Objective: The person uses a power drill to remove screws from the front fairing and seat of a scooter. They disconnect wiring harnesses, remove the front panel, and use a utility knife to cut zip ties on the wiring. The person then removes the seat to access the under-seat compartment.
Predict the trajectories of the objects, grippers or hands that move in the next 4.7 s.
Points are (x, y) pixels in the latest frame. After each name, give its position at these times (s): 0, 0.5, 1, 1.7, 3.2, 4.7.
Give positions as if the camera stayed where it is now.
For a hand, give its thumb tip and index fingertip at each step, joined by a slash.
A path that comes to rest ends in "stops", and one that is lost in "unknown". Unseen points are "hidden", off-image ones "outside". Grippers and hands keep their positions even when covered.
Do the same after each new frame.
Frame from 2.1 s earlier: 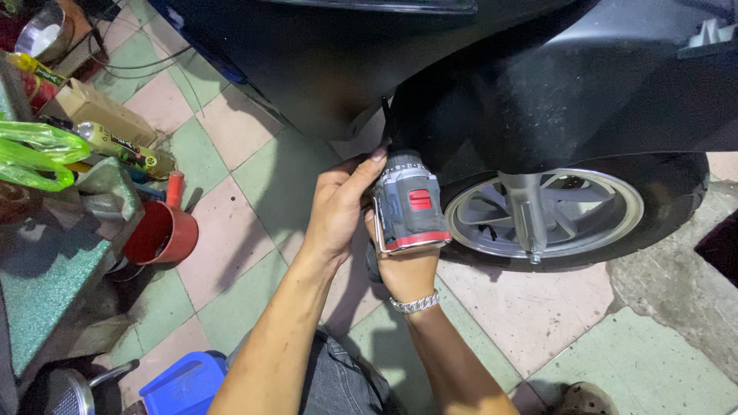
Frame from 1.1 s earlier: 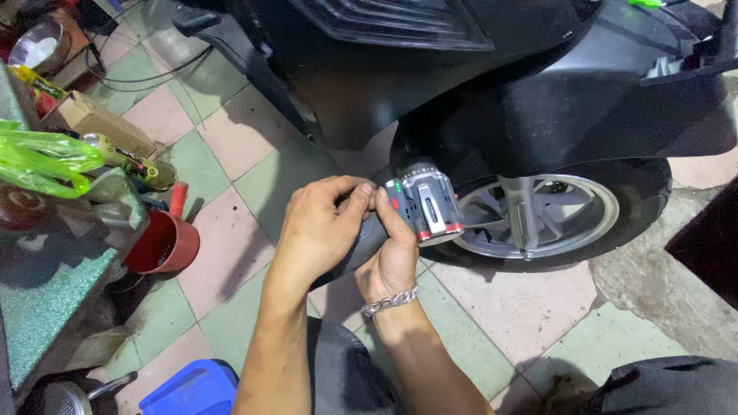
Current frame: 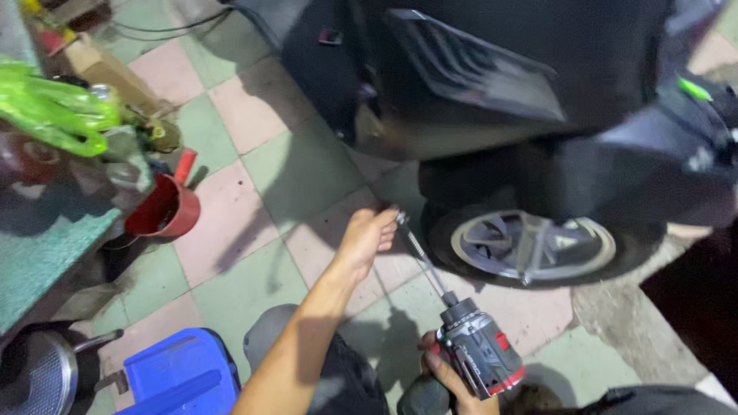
grey and red cordless drill: (479, 352) (486, 324) outside outside (639, 128) (624, 146)
narrow black trim panel with green connector: (721, 133) (721, 133) (721, 133) (607, 277) (614, 287) (614, 287)
left hand: (388, 208)/(385, 220) (353, 54)/(368, 58) (492, 317)/(497, 305) (624, 320)/(617, 291) (703, 143)/(624, 131) (657, 155)/(616, 148)
right hand: (430, 357)/(435, 338) (439, 337)/(449, 306) (578, 406)/(583, 384) outside (629, 149)/(613, 97) (624, 152)/(608, 97)

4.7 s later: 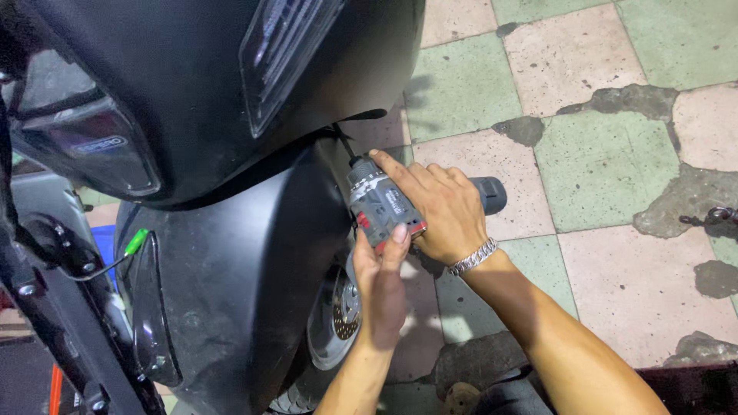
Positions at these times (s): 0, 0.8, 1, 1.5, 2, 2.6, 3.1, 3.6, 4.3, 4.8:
grey and red cordless drill: (384, 205) (437, 250) (489, 312) (460, 302) (408, 236) (406, 232) stops
left hand: (397, 228)/(394, 204) (409, 242)/(392, 202) (379, 201)/(397, 180) (408, 216)/(419, 217) (394, 241)/(409, 235) (391, 236)/(410, 232) (391, 236)/(409, 234) (388, 235)/(406, 239) (415, 231)/(392, 217) (405, 235)/(404, 225)
right hand: (396, 212)/(376, 145) (435, 258)/(431, 190) (487, 299)/(476, 245) (476, 310)/(458, 247) (431, 233)/(411, 191) (427, 231)/(411, 187) (429, 233)/(413, 187) (431, 229)/(410, 186) (408, 234)/(419, 180) (423, 246)/(421, 185)

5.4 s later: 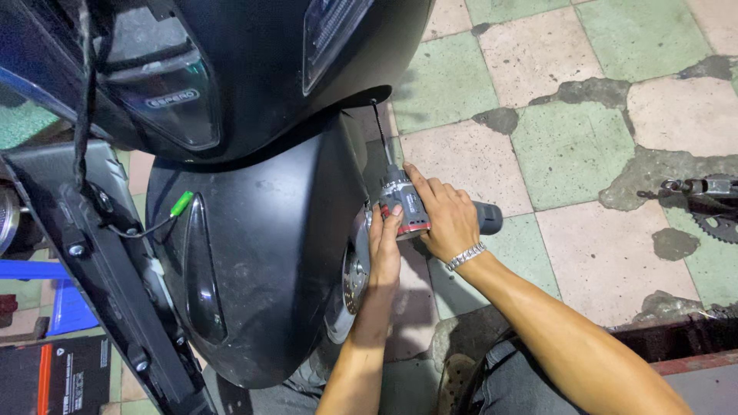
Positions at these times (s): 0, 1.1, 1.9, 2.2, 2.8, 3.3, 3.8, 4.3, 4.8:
grey and red cordless drill: (405, 207) outside outside outside (293, 117) (288, 71) stops
left hand: (394, 210)/(396, 198) (411, 226)/(422, 233) (327, 144)/(336, 134) (290, 171)/(299, 163) (460, 200)/(460, 202) (423, 176)/(393, 172) (411, 188)/(376, 163) (419, 176)/(392, 154) outside/(440, 364)
right hand: (420, 228)/(410, 162) outside/(591, 314) (696, 132)/(627, 25) (523, 37)/outside (317, 131)/(285, 111) (383, 99)/(376, 105) (376, 111)/(393, 105) (448, 39)/(414, 71) unknown

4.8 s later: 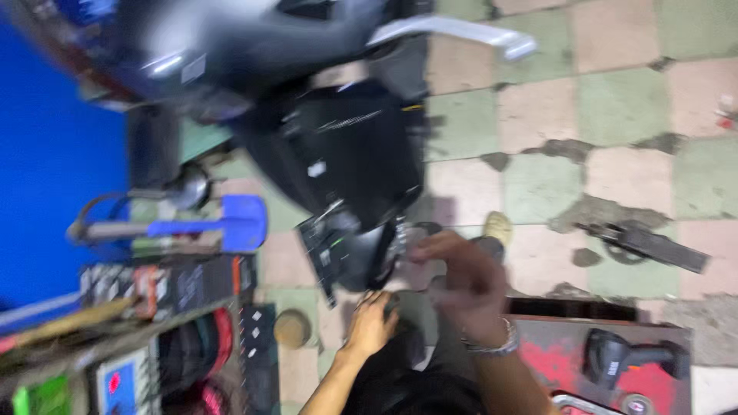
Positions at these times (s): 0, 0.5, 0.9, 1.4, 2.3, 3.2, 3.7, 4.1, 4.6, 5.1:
large black front fairing panel: (346, 156) (346, 156) (346, 156) (346, 156) (285, 182) (254, 184) (293, 177) (288, 186) (265, 230) (265, 300)
left hand: (392, 310)/(390, 297) (278, 312)/(280, 306) (249, 253)/(253, 251) (277, 165)/(272, 164) (248, 194)/(259, 190) (219, 169)/(225, 169) (353, 183)/(359, 160) (382, 172)/(384, 160) (173, 234)/(157, 211) (161, 362)/(158, 333)
right hand: (444, 282)/(449, 230) (246, 320)/(247, 298) (227, 254)/(234, 229) (254, 248)/(264, 226) (223, 204)/(237, 198) (222, 178)/(224, 169) (396, 168)/(397, 171) (395, 165)/(398, 171) (385, 198)/(383, 193) (370, 274)/(367, 281)

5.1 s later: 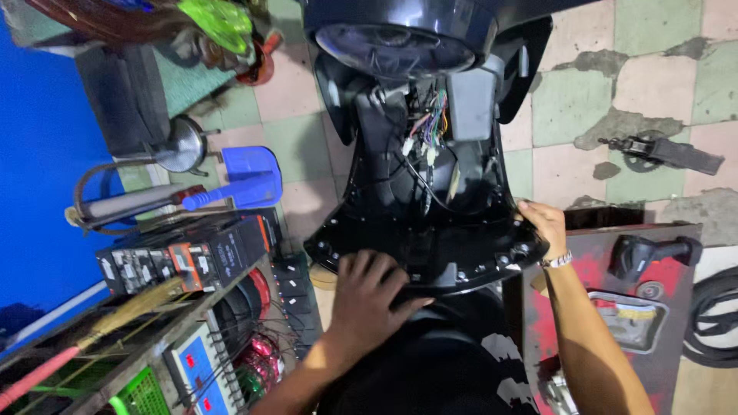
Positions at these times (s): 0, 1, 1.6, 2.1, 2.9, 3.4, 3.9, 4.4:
large black front fairing panel: (424, 248) (430, 259) (430, 259) (421, 249) (413, 250) (413, 249) (430, 253) (409, 247)
wiring harness with white connectors: (424, 133) (428, 150) (431, 170) (423, 156) (424, 152) (421, 153) (413, 145) (415, 121)
left hand: (430, 312)/(403, 286) (441, 155)/(432, 156) (442, 142)/(435, 139) (387, 260)/(380, 249) (381, 257)/(375, 255) (333, 250)/(327, 243) (387, 259)/(384, 257) (399, 256)/(396, 248)
right hand: (520, 210)/(514, 218) (435, 170)/(431, 169) (433, 172)/(427, 176) (491, 199)/(483, 189) (439, 196)/(440, 192) (439, 180)/(438, 191) (437, 181)/(434, 190) (498, 170)/(488, 167)

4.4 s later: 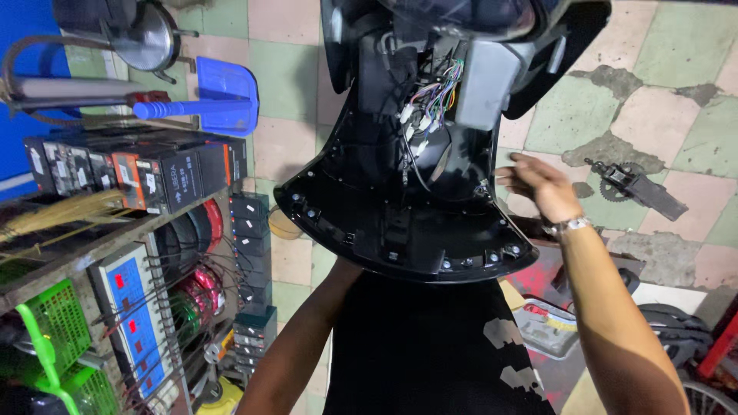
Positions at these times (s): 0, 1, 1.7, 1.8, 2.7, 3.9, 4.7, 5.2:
large black front fairing panel: (404, 228) (434, 224) stops
narrow black trim panel with green connector: hidden hidden (418, 272) (419, 275) (444, 281) (512, 274) (612, 365) (612, 365)
left hand: (386, 232)/(385, 223) (407, 233)/(405, 231) (410, 205)/(411, 204) (404, 220)/(407, 212) (421, 235)/(417, 248) (449, 268)/(445, 260) (538, 320)/(552, 310) (425, 153)/(422, 144)
right hand: (521, 169)/(510, 163) (424, 196)/(423, 196) (398, 248)/(400, 252) (401, 247)/(404, 254) (474, 261)/(461, 270) (510, 282)/(503, 282) (666, 270)/(664, 256) (471, 179)/(459, 160)

